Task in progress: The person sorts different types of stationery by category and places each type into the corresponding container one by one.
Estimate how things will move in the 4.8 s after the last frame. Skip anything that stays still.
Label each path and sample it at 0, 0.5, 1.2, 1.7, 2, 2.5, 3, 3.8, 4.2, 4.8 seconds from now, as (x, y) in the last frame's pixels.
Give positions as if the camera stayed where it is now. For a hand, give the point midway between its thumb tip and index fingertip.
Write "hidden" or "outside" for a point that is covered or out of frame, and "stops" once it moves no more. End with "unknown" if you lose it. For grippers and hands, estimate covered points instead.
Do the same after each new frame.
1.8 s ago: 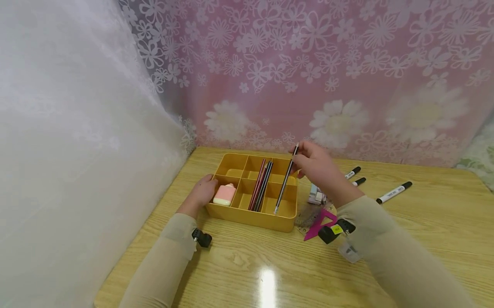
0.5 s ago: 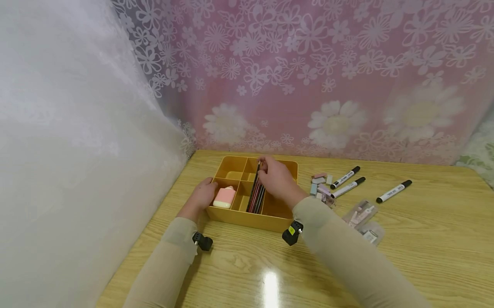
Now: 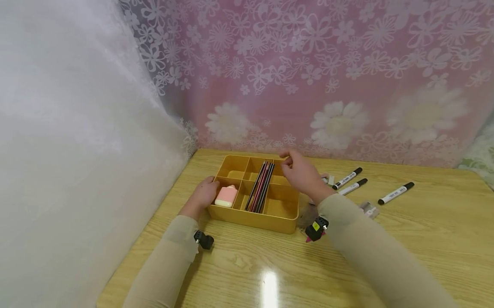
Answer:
white marker with black cap: (353, 187) (353, 187) (353, 187) (353, 193) (352, 192) (350, 181) (304, 160) (242, 161) (244, 167) (239, 168)
right hand: (286, 160) (332, 168) (356, 183) (360, 188) (359, 183) (353, 163) (309, 139) (249, 145) (250, 155) (272, 148)

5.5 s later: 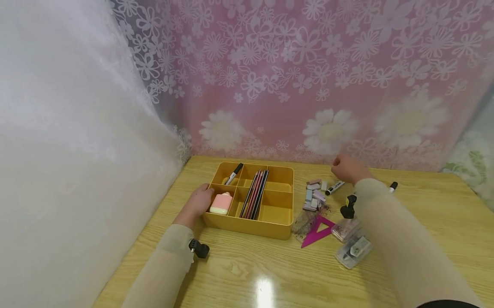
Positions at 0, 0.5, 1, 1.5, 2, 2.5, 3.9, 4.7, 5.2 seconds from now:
white marker with black cap: (336, 187) (338, 187) (350, 198) (348, 203) (337, 192) (317, 171) (238, 169) stops
right hand: (337, 166) (347, 177) (351, 183) (353, 188) (333, 170) (317, 154) (243, 153) (246, 159) (256, 159)

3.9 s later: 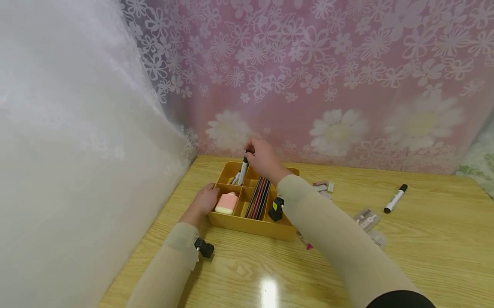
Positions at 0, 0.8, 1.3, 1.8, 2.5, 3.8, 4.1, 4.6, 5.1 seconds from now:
white marker with black cap: (396, 198) (396, 198) (396, 198) (396, 198) (396, 198) (403, 199) (383, 187) (330, 170) (278, 165)
right hand: (250, 153) (252, 159) (262, 159) (304, 155) (388, 178) (399, 182) (380, 165) (331, 146) (284, 137)

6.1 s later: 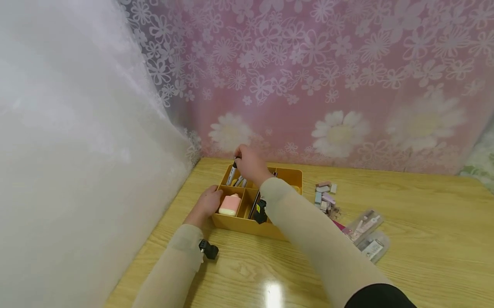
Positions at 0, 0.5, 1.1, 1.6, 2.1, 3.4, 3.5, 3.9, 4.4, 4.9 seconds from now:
clear case with pink compass: (364, 227) (364, 227) (364, 227) (364, 227) (364, 227) (357, 217) (357, 217) (354, 217) (352, 214) (347, 206)
right hand: (240, 157) (247, 162) (252, 156) (290, 163) (337, 188) (364, 212) (363, 212) (358, 212) (354, 205) (352, 195)

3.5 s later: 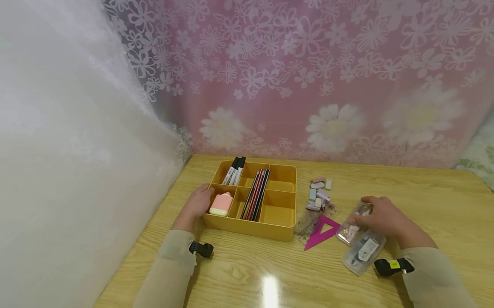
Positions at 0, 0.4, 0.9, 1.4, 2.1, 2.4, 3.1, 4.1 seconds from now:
clear case with pink compass: (354, 223) (351, 225) (350, 221) (347, 217) (304, 160) (279, 151) (261, 156) (260, 164)
right hand: (359, 209) (353, 209) (350, 203) (347, 192) (310, 140) (287, 131) (266, 142) (268, 153)

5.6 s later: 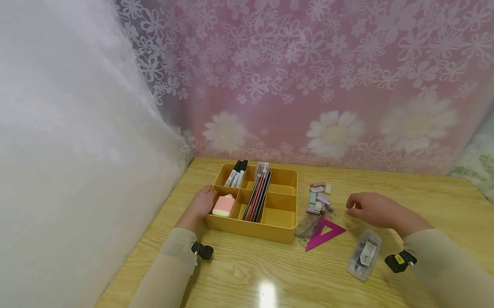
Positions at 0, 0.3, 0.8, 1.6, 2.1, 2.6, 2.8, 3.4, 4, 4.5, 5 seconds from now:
clear case with dark compass: (364, 255) (364, 255) (369, 259) (344, 211) (306, 161) (275, 149) (267, 154) (260, 166) (260, 167) stops
right hand: (350, 212) (361, 227) (360, 235) (340, 185) (315, 145) (285, 135) (276, 136) (264, 153) (265, 161) (279, 157) (301, 164)

